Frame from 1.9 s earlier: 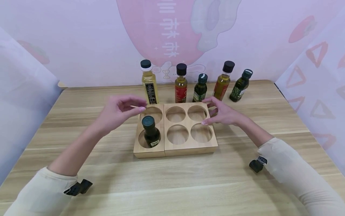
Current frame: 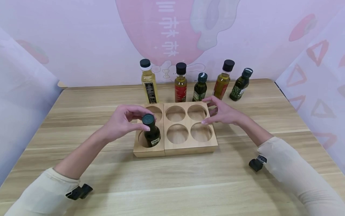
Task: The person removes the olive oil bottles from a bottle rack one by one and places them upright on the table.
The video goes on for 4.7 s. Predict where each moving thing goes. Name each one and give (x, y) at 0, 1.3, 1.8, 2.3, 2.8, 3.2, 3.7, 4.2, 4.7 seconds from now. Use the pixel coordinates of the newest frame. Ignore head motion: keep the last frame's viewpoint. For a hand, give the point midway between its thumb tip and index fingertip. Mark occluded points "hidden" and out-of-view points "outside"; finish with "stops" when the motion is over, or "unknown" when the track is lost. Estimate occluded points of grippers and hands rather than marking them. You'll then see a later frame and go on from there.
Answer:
small dark green olive oil bottle with white label: (151, 132) (147, 124) (142, 116) (136, 109) (128, 103) (123, 100) (123, 97) (126, 95) (128, 95)
left hand: (146, 123) (140, 109) (133, 101) (125, 93) (116, 86) (113, 83) (114, 81) (118, 80) (119, 80)

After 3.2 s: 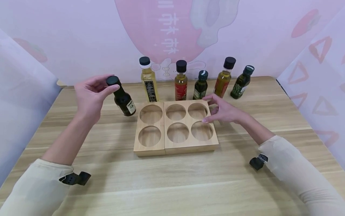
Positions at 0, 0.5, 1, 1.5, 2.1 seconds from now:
small dark green olive oil bottle with white label: (123, 98) (123, 95) (126, 94) (128, 93) (129, 94)
left hand: (112, 81) (113, 79) (117, 79) (118, 78) (120, 80)

